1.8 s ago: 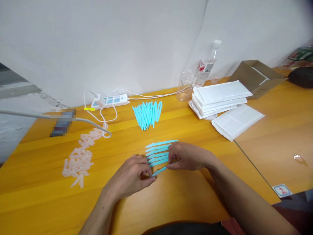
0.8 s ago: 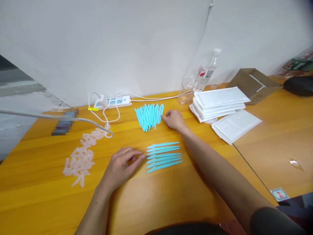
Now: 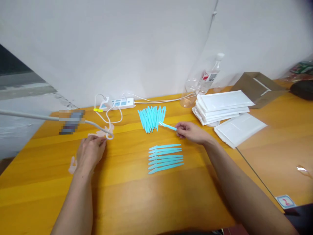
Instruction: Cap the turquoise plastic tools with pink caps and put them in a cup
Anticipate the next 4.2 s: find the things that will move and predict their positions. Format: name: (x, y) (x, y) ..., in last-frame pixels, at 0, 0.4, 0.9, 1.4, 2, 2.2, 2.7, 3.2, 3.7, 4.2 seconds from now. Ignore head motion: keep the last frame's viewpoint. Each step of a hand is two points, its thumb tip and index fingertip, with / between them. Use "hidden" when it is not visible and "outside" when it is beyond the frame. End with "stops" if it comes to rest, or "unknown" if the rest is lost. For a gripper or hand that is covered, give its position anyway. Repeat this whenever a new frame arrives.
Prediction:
turquoise plastic tool: (171, 127) (167, 140) (164, 145) (165, 148) (169, 170) stops
turquoise plastic tool: hidden hidden hidden hidden (165, 115) (165, 115) (169, 112) (170, 132) (166, 137) (164, 141)
translucent pink cap: hidden (126, 143) (148, 147) (154, 149) (156, 174) (154, 175) stops
translucent pink cap: hidden hidden hidden hidden hidden hidden hidden hidden (105, 153) (144, 147)
left hand: (107, 140)/(107, 140) (127, 145)/(127, 144) (148, 149)/(152, 147) (153, 150)/(156, 147) (156, 180)/(158, 175) (153, 179)/(155, 174) (108, 167)/(106, 166) (93, 165)/(94, 162) (107, 158)/(107, 154) (148, 148)/(148, 146)
right hand: (177, 132)/(176, 132) (170, 142)/(177, 149) (168, 146)/(168, 153) (167, 151)/(170, 159) (176, 135)/(181, 141) (175, 130)/(178, 134) (168, 117)/(171, 117) (179, 132)/(178, 134) (176, 136)/(173, 139) (172, 139)/(171, 143)

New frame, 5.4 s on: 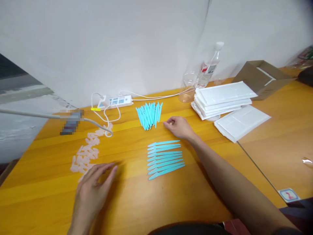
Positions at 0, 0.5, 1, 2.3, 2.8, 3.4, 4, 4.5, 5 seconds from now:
turquoise plastic tool: (160, 112) (166, 110) (179, 117) (161, 136) (161, 140) (172, 179) (169, 178) stops
translucent pink cap: hidden hidden (88, 175) (145, 140) (150, 142) (158, 185) (154, 182) stops
left hand: (114, 171)/(114, 166) (94, 178)/(92, 173) (88, 181)/(85, 178) (143, 143)/(146, 143) (149, 144)/(152, 140) (151, 189)/(158, 181) (133, 169)/(135, 157) (141, 162)/(154, 154) (142, 158)/(155, 149)
right hand: (164, 122)/(167, 125) (168, 115)/(171, 114) (183, 123)/(184, 123) (162, 137)/(160, 138) (160, 142)/(157, 142) (172, 123)/(172, 128) stops

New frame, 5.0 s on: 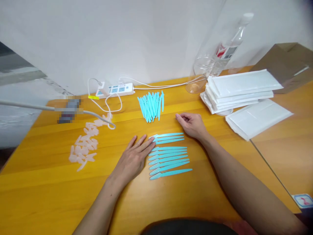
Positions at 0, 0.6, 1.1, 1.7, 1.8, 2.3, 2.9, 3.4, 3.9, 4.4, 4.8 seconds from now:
left hand: (143, 152)/(157, 143) (137, 165)/(154, 156) (134, 164)/(151, 153) (141, 157)/(154, 148) (142, 160)/(152, 151) (144, 161)/(148, 153) (151, 162)/(156, 158) (151, 167)/(155, 160) (152, 174)/(157, 170) (137, 159)/(141, 156) (139, 160)/(142, 160)
right hand: (177, 116)/(177, 122) (176, 117)/(177, 122) (176, 117)/(177, 122) (179, 114)/(178, 119) (179, 113)/(178, 119) (179, 112)/(179, 118) (180, 113)/(179, 118) (181, 112)/(179, 117) (181, 112)/(179, 118) (198, 116)/(199, 115) (238, 138)/(240, 138)

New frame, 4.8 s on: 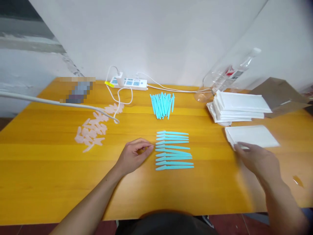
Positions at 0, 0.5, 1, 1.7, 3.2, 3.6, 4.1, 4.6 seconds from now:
white padded envelope: (252, 137) (234, 146) (233, 148) (221, 129) (218, 132) stops
turquoise plastic tool: (173, 136) (173, 136) (173, 136) (173, 136) (176, 130) (181, 120) hidden hidden
turquoise plastic tool: (173, 138) (173, 138) (173, 138) (173, 138) (173, 138) (173, 138) (176, 138) (162, 119)
left hand: (152, 149)/(154, 149) (167, 148)/(171, 147) (212, 143)/(207, 133) (183, 131)/(182, 131) (178, 130)/(178, 131) (177, 111)/(169, 104) (182, 133)/(183, 132) (170, 118)/(165, 101)
right hand: (233, 146)/(234, 146) (215, 148)/(217, 131) (209, 154)/(217, 126) (205, 132)/(207, 113) (195, 132)/(200, 113) (192, 134)/(197, 113) (192, 134)/(198, 112) (193, 133)/(199, 112)

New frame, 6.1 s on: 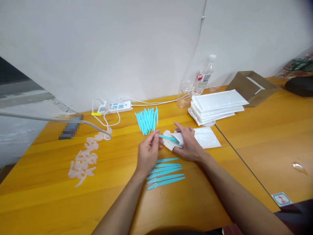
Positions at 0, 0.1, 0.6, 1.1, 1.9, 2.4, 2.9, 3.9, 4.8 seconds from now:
turquoise plastic tool: (166, 138) (174, 140) hidden hidden hidden hidden hidden hidden hidden
turquoise plastic tool: (165, 160) (165, 160) (168, 158) (163, 141) hidden hidden hidden hidden hidden
turquoise plastic tool: (165, 165) (165, 165) (165, 165) (165, 165) (167, 156) (174, 142) hidden hidden hidden
turquoise plastic tool: (164, 169) (164, 169) (164, 169) (164, 169) (164, 169) (164, 169) (174, 168) (167, 141) hidden
turquoise plastic tool: (164, 173) (164, 173) (164, 173) (164, 173) (164, 173) (164, 173) (164, 173) (164, 173) (146, 145)
left hand: (161, 136)/(163, 131) (171, 141)/(173, 135) (167, 158)/(169, 161) (155, 140)/(155, 134) (160, 157)/(163, 154) (167, 142)/(169, 142) (167, 166)/(168, 171) (158, 139)/(157, 139) (139, 142)/(132, 136)
right hand: (173, 145)/(174, 124) (173, 145)/(174, 124) (175, 146)/(174, 125) (173, 147)/(172, 126) (175, 148)/(173, 126) (173, 148)/(172, 126) (173, 150)/(170, 128) (173, 150)/(171, 126) (172, 151)/(169, 129)

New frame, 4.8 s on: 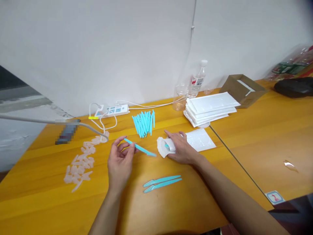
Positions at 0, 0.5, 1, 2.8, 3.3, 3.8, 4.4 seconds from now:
white padded envelope: (188, 142) (186, 142) (187, 143) (208, 96) (208, 103) stops
turquoise plastic tool: (140, 148) (163, 146) hidden hidden hidden hidden hidden
turquoise plastic tool: (162, 180) (162, 180) (158, 168) hidden hidden hidden hidden
left hand: (134, 145)/(128, 139) (164, 155)/(166, 155) (155, 168)/(159, 163) (145, 163)/(143, 152) (122, 172)/(124, 164) (84, 184)/(86, 178) (91, 179)/(91, 175)
right hand: (167, 153)/(165, 132) (165, 153)/(163, 133) (166, 154)/(164, 133) (196, 103)/(197, 98) (196, 121)/(205, 100) (166, 184)/(157, 170) (156, 120)/(159, 120)

